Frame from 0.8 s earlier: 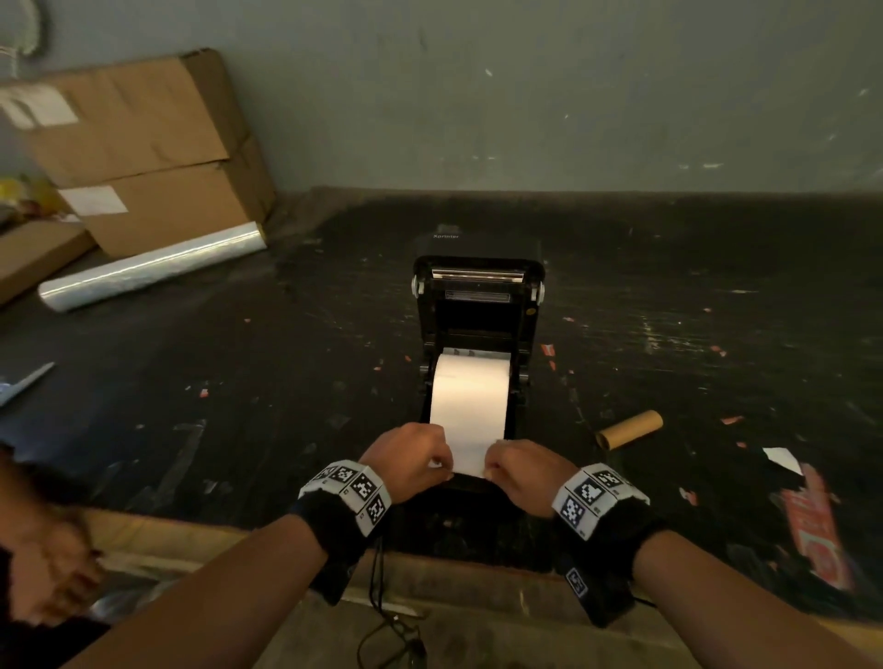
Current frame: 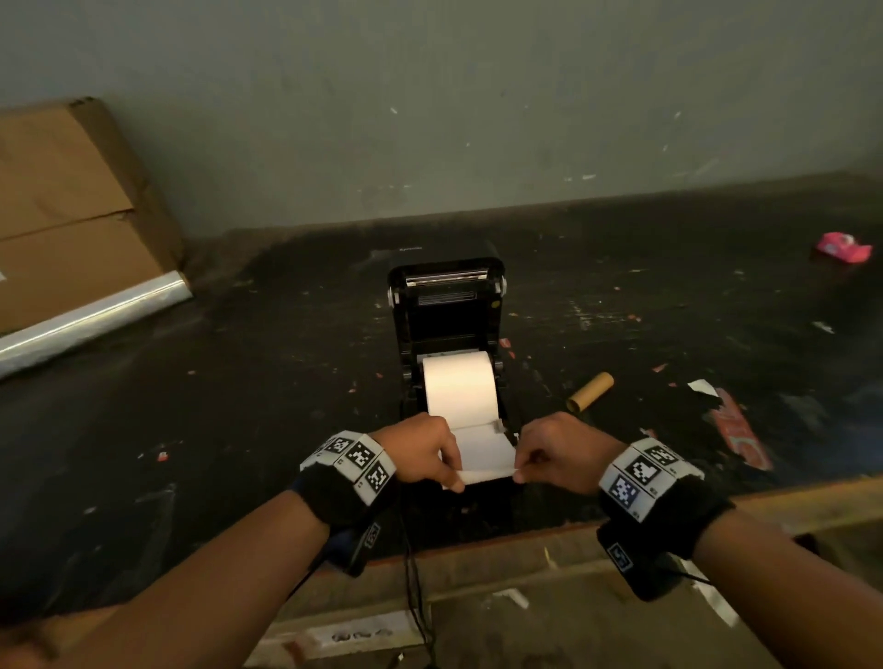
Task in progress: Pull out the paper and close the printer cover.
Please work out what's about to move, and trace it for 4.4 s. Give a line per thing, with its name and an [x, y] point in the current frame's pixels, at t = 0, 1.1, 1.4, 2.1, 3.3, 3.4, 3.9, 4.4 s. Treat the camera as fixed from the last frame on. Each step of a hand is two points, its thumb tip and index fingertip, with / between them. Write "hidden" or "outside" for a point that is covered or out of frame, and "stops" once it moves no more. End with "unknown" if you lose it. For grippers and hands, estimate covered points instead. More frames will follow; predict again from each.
white label paper roll: [466, 417] [450, 478] stops
black printer cover: [446, 292] [445, 283] [447, 290] [458, 317] [466, 391] stops
left hand: [461, 484]/[457, 479] [384, 233]/[375, 243] [404, 251]/[389, 267] [423, 301]/[410, 318] [460, 442]/[403, 383] [459, 442]/[403, 383] [457, 443]/[406, 383] [456, 442]/[412, 381]
right hand: [511, 473]/[512, 469] [491, 238]/[503, 236] [474, 241]/[491, 243] [486, 294]/[509, 278] [491, 419]/[527, 375] stops

